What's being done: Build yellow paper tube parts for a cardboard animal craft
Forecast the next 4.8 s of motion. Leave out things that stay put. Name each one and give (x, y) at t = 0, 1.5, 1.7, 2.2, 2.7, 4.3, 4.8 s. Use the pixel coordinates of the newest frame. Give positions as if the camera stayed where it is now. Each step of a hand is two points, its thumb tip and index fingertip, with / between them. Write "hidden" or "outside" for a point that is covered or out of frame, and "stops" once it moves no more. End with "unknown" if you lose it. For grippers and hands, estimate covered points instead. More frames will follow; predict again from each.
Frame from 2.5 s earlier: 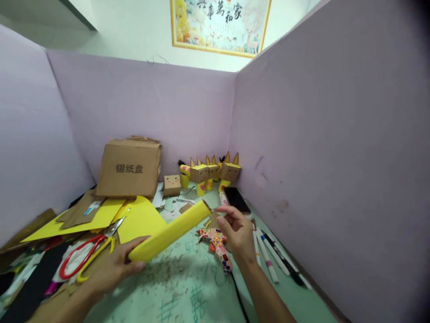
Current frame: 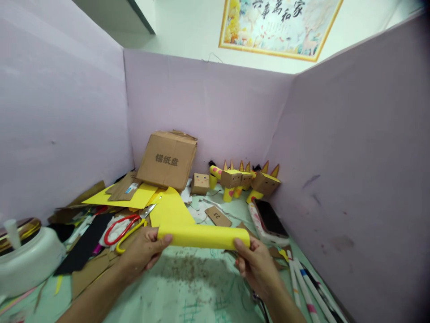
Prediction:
yellow paper tube: (204, 237) (202, 236) (206, 237) (205, 236) (206, 238) (224, 241) (229, 246)
left hand: (176, 236)/(160, 252) (175, 238)/(166, 246) (174, 236)/(164, 249) (172, 229)/(165, 242) (175, 233)/(165, 247) (189, 251)/(176, 259) (175, 239)/(171, 237)
right hand: (233, 240)/(231, 244) (243, 238)/(234, 240) (240, 235)/(236, 242) (242, 234)/(236, 239) (241, 234)/(236, 241) (230, 242)/(227, 227) (237, 236)/(232, 232)

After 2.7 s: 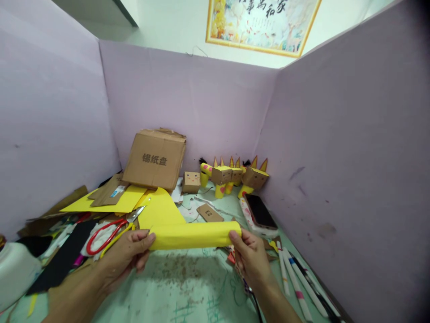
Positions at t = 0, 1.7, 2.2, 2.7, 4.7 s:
yellow paper tube: (195, 236) (213, 238) (218, 242) (228, 248) hidden
red and yellow handled scissors: (116, 231) (116, 231) (116, 231) (116, 231) (95, 202)
left hand: (162, 234)/(152, 249) (177, 252)/(164, 260) (163, 240)/(159, 239) (114, 225)/(113, 222) (103, 206)/(107, 194)
right hand: (230, 228)/(226, 236) (219, 238)/(216, 223) (226, 231)/(222, 227) (230, 229)/(224, 231) unknown

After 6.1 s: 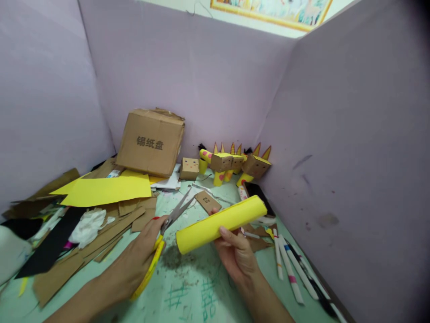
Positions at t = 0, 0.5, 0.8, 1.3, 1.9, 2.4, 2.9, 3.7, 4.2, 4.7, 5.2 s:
yellow paper tube: (222, 224) (217, 240) (214, 270) (215, 228) (239, 214) (245, 214) (244, 214) (245, 215) (243, 215) (239, 217) (232, 220)
red and yellow handled scissors: (160, 238) (157, 239) (131, 227) (131, 239) (166, 261) (177, 265) stops
left hand: (168, 244)/(171, 219) (164, 237)/(166, 223) (155, 230)/(154, 210) (158, 235)/(154, 218) (174, 262)/(183, 238) (168, 280)/(186, 245) (166, 275)/(185, 244) (167, 275)/(187, 253) (173, 274)/(189, 252) (170, 273)/(186, 255) (171, 276)/(188, 250)
right hand: (222, 227)/(224, 207) (226, 221)/(213, 219) (202, 236)/(185, 270) (209, 247)/(202, 231) (250, 212)/(232, 208) (252, 215)/(236, 205) (250, 217)/(235, 208) (250, 217)/(236, 206) (248, 220)/(233, 208) (245, 221)/(230, 210) (237, 226)/(227, 214)

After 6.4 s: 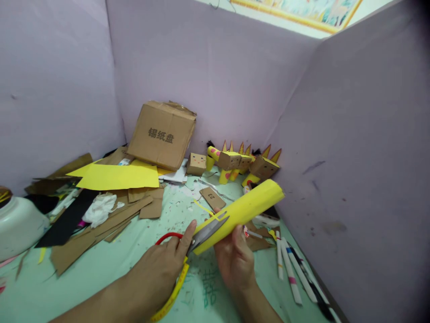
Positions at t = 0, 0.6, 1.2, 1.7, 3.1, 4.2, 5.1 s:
yellow paper tube: (237, 216) (236, 216) (232, 218) (231, 218) (236, 220) (226, 222) (226, 221)
red and yellow handled scissors: (185, 251) (187, 249) (188, 246) (187, 245) hidden (194, 233) (192, 233)
right hand: (239, 222)/(229, 212) (238, 222)/(228, 212) (228, 228)/(219, 214) (228, 228)/(219, 212) (252, 215)/(242, 206) (233, 228)/(235, 207) (228, 227)/(235, 207)

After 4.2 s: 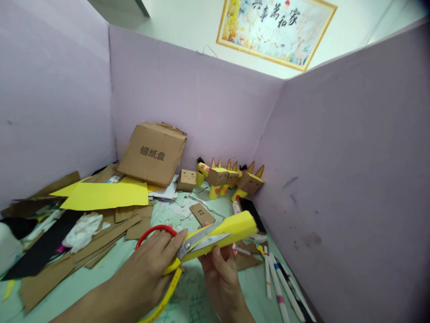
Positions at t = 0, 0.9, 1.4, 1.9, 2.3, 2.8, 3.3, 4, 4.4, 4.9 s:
left hand: (170, 262)/(189, 233) (170, 264)/(186, 237) (166, 258)/(187, 233) (173, 256)/(190, 232) (174, 253)/(189, 234) (171, 254)/(188, 234) (162, 257)/(184, 228) (169, 256)/(186, 232) (173, 254)/(186, 235) (173, 252)/(185, 240)
right hand: (217, 245)/(220, 224) (213, 245)/(220, 224) (214, 245)/(219, 223) (213, 246)/(218, 223) (213, 246)/(219, 223) (213, 246)/(218, 222) (212, 246)/(213, 224) (209, 250)/(210, 225) (209, 247)/(211, 225) (210, 246)/(213, 224)

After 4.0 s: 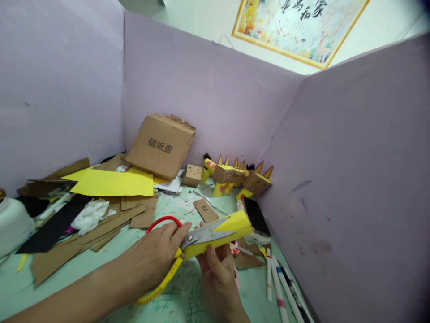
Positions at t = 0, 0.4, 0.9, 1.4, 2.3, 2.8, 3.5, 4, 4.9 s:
red and yellow handled scissors: (183, 243) (185, 243) (186, 242) (185, 243) (177, 232) (181, 244) (193, 242) stops
right hand: (213, 246)/(215, 222) (213, 243)/(216, 221) (214, 242)/(217, 220) (211, 240)/(217, 219) (212, 242)/(216, 220) (207, 245)/(213, 221) (195, 249)/(203, 222) stops

